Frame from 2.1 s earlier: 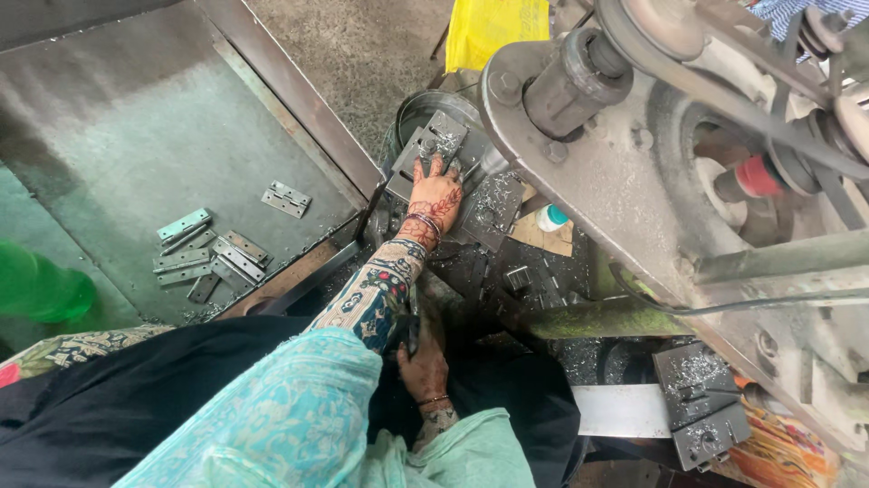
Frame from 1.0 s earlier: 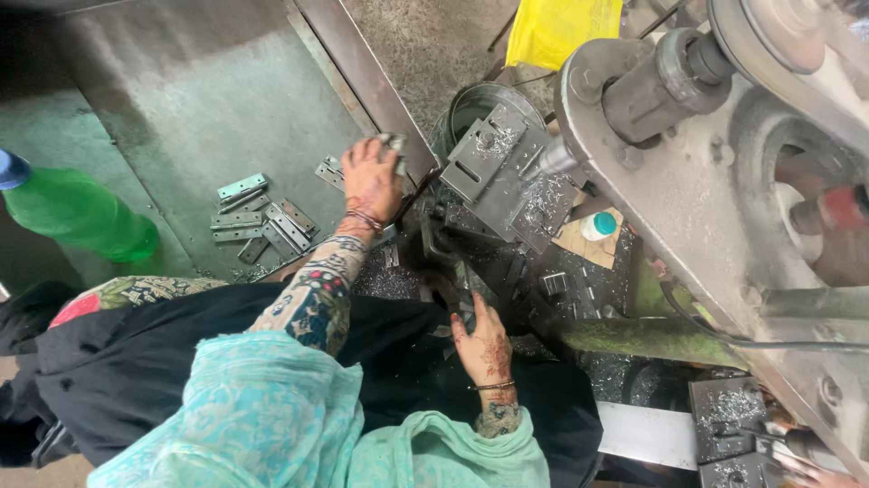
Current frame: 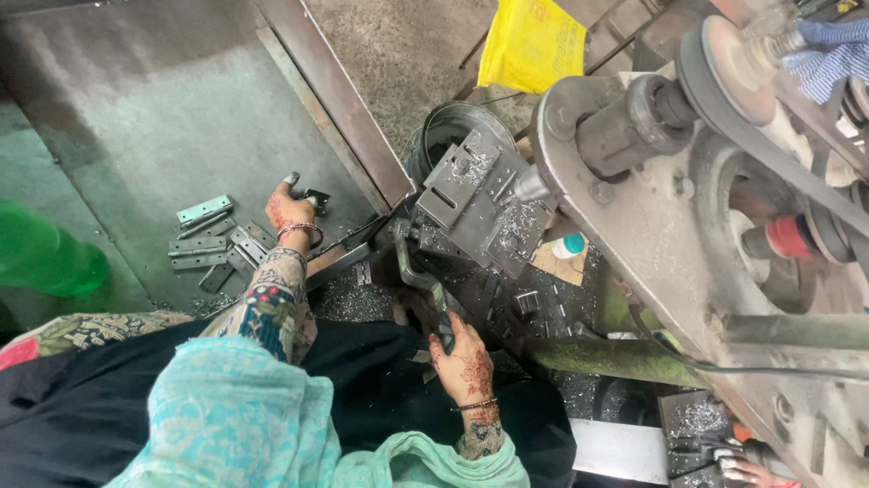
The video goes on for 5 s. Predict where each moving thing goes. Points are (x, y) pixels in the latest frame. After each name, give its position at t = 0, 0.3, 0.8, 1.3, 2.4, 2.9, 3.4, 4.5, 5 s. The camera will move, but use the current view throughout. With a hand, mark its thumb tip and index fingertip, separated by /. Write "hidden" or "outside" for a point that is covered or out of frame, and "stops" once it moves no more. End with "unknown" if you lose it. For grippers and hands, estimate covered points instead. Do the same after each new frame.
bent metal lever handle: (433, 287) (436, 290) (442, 295) (428, 310) (435, 297) (431, 302) (433, 297) (442, 290) (433, 293)
small stack of steel hinges: (311, 199) (435, 180) (473, 227) (488, 201) (494, 192) (492, 189) (462, 240) (471, 215) (489, 207)
left hand: (311, 200)/(293, 174) (408, 214)/(427, 192) (448, 241)/(460, 226) (463, 218)/(474, 206) (476, 206)/(486, 188) (469, 209)/(476, 193) (432, 266)/(445, 246) (453, 238)/(457, 225) (453, 231)/(459, 216)
right hand: (431, 337)/(449, 310) (430, 338)/(448, 310) (429, 339)/(454, 305) (410, 361)/(444, 328) (429, 343)/(452, 312) (422, 350)/(444, 319) (423, 339)/(445, 309) (448, 309)/(459, 288) (425, 338)/(449, 308)

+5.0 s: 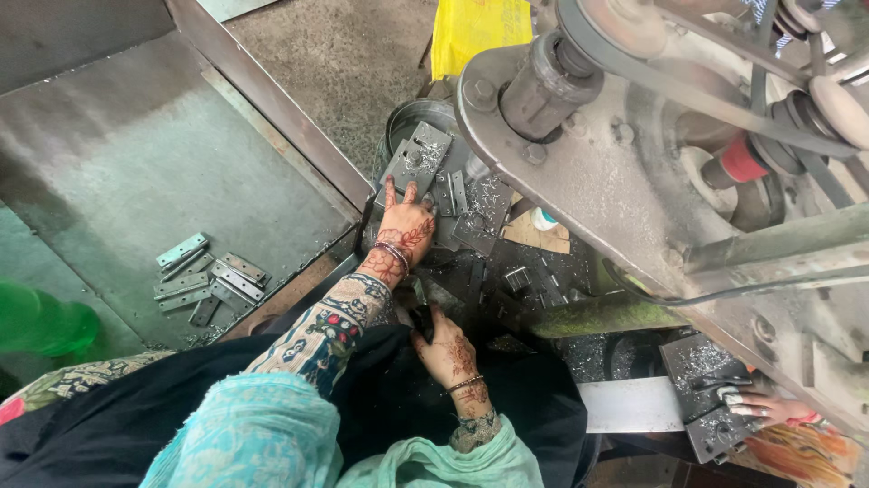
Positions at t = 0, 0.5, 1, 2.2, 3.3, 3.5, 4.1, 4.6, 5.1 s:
bent metal lever handle: (417, 289) (420, 289) (419, 292) (411, 306) (418, 293) (412, 307) (412, 301) (424, 297) (413, 291)
small stack of steel hinges: (451, 194) (455, 196) (446, 195) (443, 189) (450, 181) (453, 175) (451, 172) (404, 175) hidden
left hand: (425, 224)/(430, 209) (437, 232)/(445, 214) (428, 215)/(437, 203) (435, 213)/(435, 210) (433, 203)/(436, 197) (438, 194)/(444, 186) (439, 201)/(444, 187) (402, 207)/(407, 177) (232, 276)/(191, 274)
right hand: (415, 334)/(436, 300) (415, 335)/(433, 300) (413, 335)/(432, 298) (407, 347)/(429, 312) (416, 336)/(433, 302) (404, 351)/(423, 313) (409, 342)/(427, 307) (422, 342)/(443, 310) (422, 337)/(441, 304)

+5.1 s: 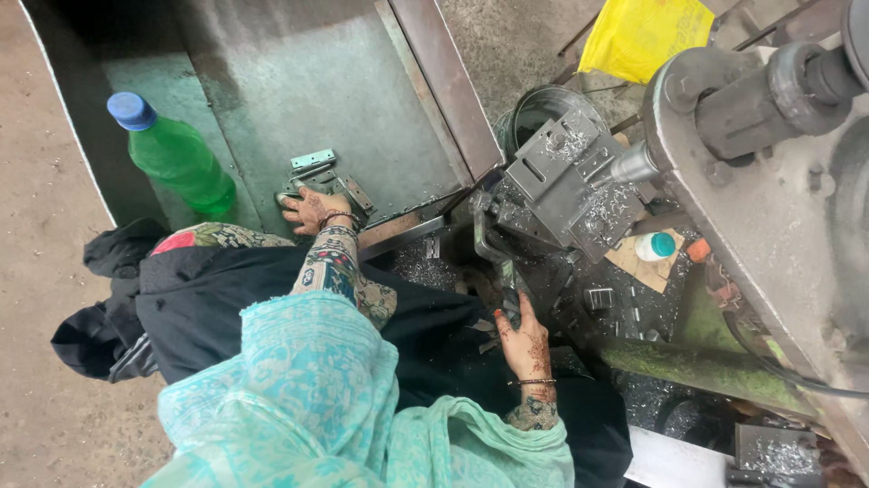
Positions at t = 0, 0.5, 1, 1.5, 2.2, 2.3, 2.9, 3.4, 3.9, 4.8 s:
bent metal lever handle: (504, 267) (507, 262) (504, 266) (507, 267) (515, 271) (515, 273) (512, 270) (532, 282) (525, 279) (512, 273)
bunch of steel hinges: (301, 194) (375, 172) (378, 173) (442, 173) (628, 204) (620, 201) (625, 203) (611, 253) (619, 304) (608, 211)
left hand: (334, 196)/(301, 183) (383, 200)/(368, 175) (383, 197)/(371, 172) (417, 179)/(406, 144) (550, 218)/(559, 193) (548, 214)/(558, 199) (552, 222)/(554, 190) (530, 256)/(548, 239) (532, 289)/(547, 275) (526, 227)/(540, 204)
right hand: (497, 313)/(523, 289) (502, 312)/(523, 286) (496, 316)/(520, 291) (492, 312)/(516, 285) (497, 309)/(523, 281) (497, 307)/(523, 278) (494, 312)/(521, 286) (546, 296)/(586, 268) (574, 299)/(586, 285) (508, 317)/(529, 287)

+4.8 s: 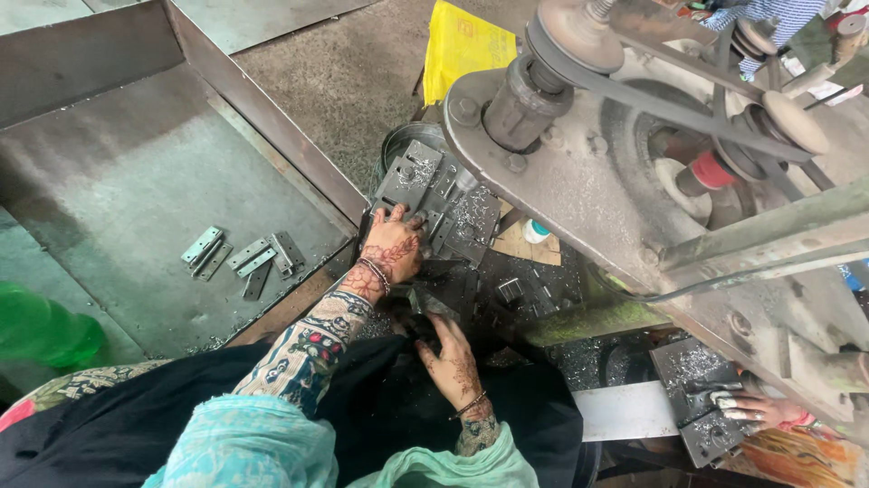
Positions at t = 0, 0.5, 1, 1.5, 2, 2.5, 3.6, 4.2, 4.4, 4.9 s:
bunch of steel hinges: (430, 226) (442, 201) (448, 191) (448, 186) (452, 196) (450, 183) (445, 192) (424, 240) (424, 248) (407, 211)
left hand: (413, 257)/(420, 233) (427, 225)/(431, 218) (427, 221)/(434, 212) (436, 205)/(438, 200) (433, 217)/(439, 208) (437, 211)/(443, 199) (433, 217)/(436, 204) (407, 269)/(420, 250) (410, 267)/(420, 246) (410, 236)/(415, 208)
right hand: (421, 344)/(431, 310) (409, 342)/(431, 310) (398, 355)/(423, 317) (401, 355)/(421, 319) (413, 345)/(431, 319) (404, 355)/(423, 323) (410, 343)/(427, 314) (411, 337)/(432, 313) (436, 309)/(451, 283) (450, 259)/(455, 245)

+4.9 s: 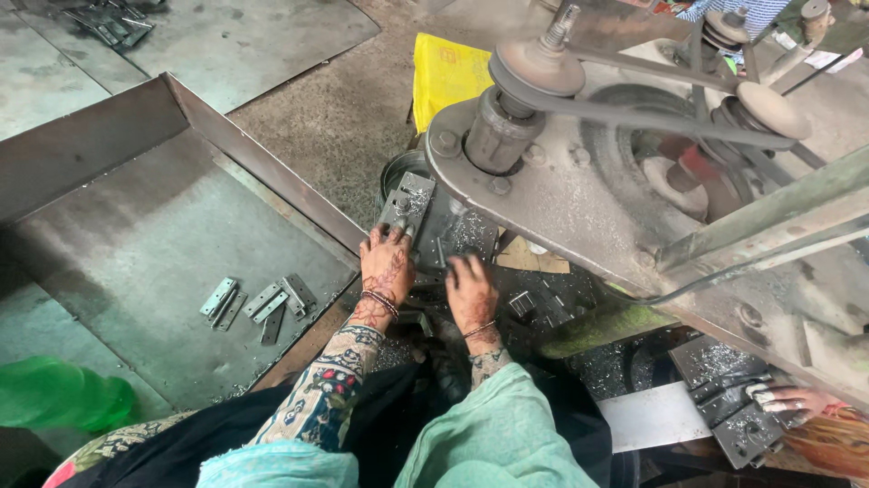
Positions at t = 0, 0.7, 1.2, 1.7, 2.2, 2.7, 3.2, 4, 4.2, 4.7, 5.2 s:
bent metal lever handle: (422, 323) (419, 320) (417, 326) (414, 339) (415, 340) (418, 328) (409, 322) (422, 327) (422, 327) (419, 321) (418, 335)
bunch of steel hinges: (403, 236) (436, 224) (437, 222) (437, 217) (444, 207) (388, 223) hidden hidden hidden hidden hidden
small bunch of steel hinges: (266, 302) (266, 302) (266, 302) (266, 302) (266, 302) (266, 302) (273, 291) (430, 251) (437, 246) (436, 222) (435, 219)
left hand: (408, 259)/(410, 232) (426, 246)/(432, 239) (425, 240)/(428, 232) (426, 239)/(431, 226) (434, 231)/(438, 219) (393, 250)/(394, 227) (283, 303)/(277, 283) (431, 282)/(431, 242) (434, 275)/(434, 243) (428, 246)/(428, 245) (425, 241)/(426, 235)
right hand: (451, 277)/(454, 263) (422, 361)/(436, 327) (421, 370)/(435, 336) (410, 385)/(429, 340) (410, 381)/(429, 340) (424, 370)/(439, 341) (422, 363)/(435, 334) (422, 362)/(431, 328) (421, 361)/(431, 327) (420, 359)/(433, 322) (412, 386)/(431, 347)

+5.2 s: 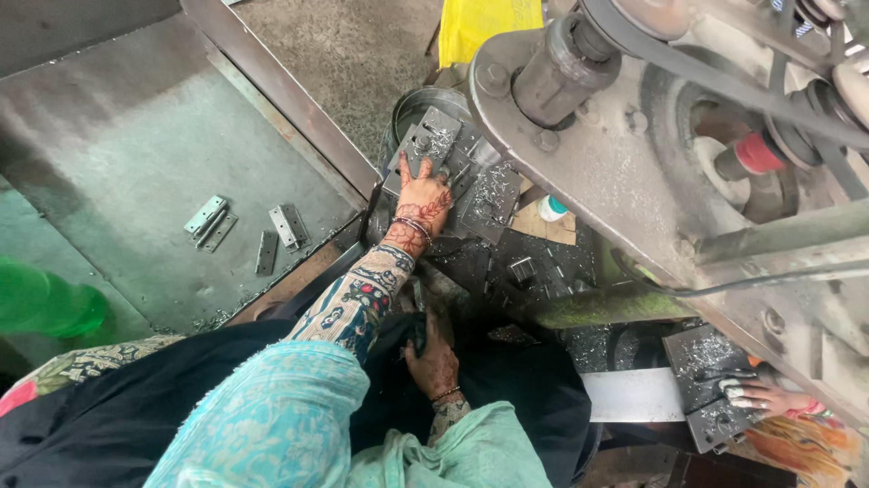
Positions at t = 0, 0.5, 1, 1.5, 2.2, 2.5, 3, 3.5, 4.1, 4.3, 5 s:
small bunch of steel hinges: (456, 178) (458, 171) (460, 169) (461, 169) (458, 173) (453, 182) (435, 231) (457, 222) (447, 196) (454, 183) (460, 170)
left hand: (438, 200)/(439, 194) (446, 191)/(445, 183) (445, 193)/(451, 178) (450, 190)/(455, 177) (448, 192)/(456, 179) (436, 208)/(443, 190) (421, 254)/(434, 232) (435, 228)/(432, 197) (431, 215)/(441, 200) (438, 206)/(443, 195) (446, 190)/(446, 182)
right hand: (404, 347)/(429, 311) (410, 339)/(429, 302) (421, 325)/(437, 294) (412, 347)/(430, 309) (401, 359)/(423, 318) (414, 335)/(431, 294) (416, 336)/(434, 303) (476, 237)/(485, 230) (412, 333)/(432, 297) (415, 337)/(434, 303) (408, 343)/(431, 306)

